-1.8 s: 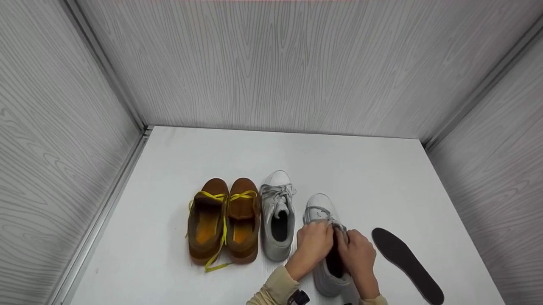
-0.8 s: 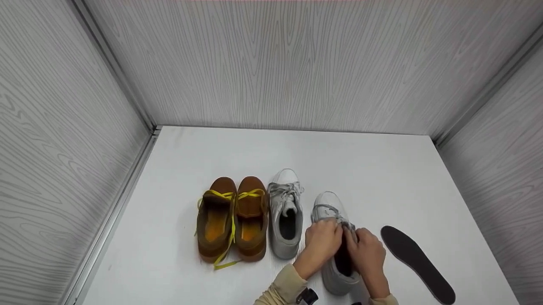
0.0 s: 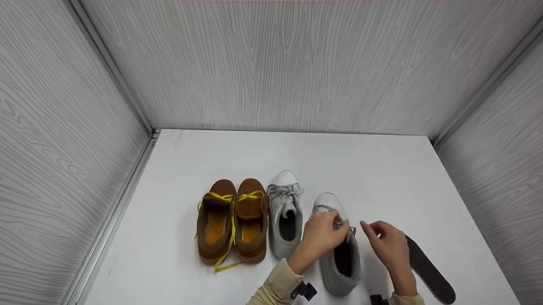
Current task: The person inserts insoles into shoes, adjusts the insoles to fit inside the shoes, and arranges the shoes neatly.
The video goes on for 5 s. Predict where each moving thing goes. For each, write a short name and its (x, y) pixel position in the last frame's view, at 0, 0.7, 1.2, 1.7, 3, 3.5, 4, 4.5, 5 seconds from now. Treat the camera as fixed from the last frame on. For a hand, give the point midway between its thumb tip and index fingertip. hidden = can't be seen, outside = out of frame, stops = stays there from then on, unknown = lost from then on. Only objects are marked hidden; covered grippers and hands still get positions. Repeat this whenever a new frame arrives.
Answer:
dark insole: (421, 263) (419, 263) (417, 263) (398, 253) (365, 244) (362, 250) (376, 260) (376, 278) (356, 281)
left hand: (341, 218) (342, 200) (361, 199) (365, 200) (357, 196) (353, 201) (342, 212) (340, 222) (340, 222)
right hand: (361, 223) (402, 240) (400, 243) (388, 230) (359, 217) (351, 219) (362, 228) (356, 256) (346, 269)

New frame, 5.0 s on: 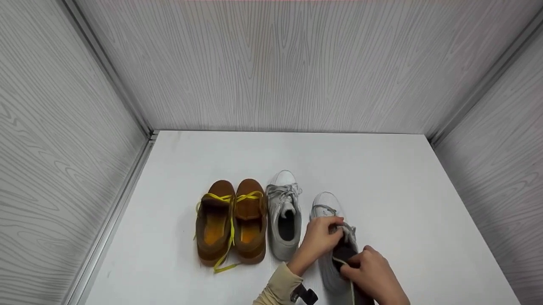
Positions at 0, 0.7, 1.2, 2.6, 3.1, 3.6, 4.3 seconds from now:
dark insole: (356, 280) (344, 276) (344, 271) hidden hidden hidden hidden
right hand: (346, 268) (332, 250) (336, 260) (334, 254) (332, 259) (331, 255) (331, 253)

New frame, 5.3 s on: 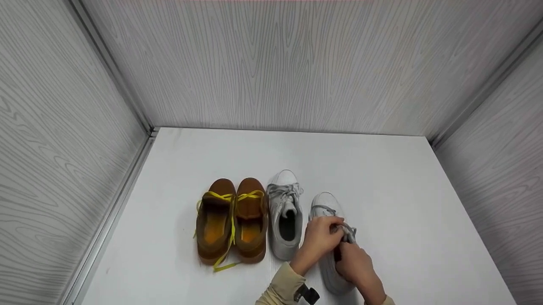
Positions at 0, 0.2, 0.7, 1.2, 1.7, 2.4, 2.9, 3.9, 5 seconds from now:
white sneaker with gray laces: (334, 242) (334, 242) (334, 243) (334, 242) (332, 234) (315, 212) stops
left hand: (339, 221) (339, 221) (340, 220) (332, 223) (295, 222) (293, 229) (289, 228) (231, 218) (232, 219)
right hand: (335, 253) (333, 249) (333, 246) (330, 245) (326, 242) (304, 214) (298, 219) stops

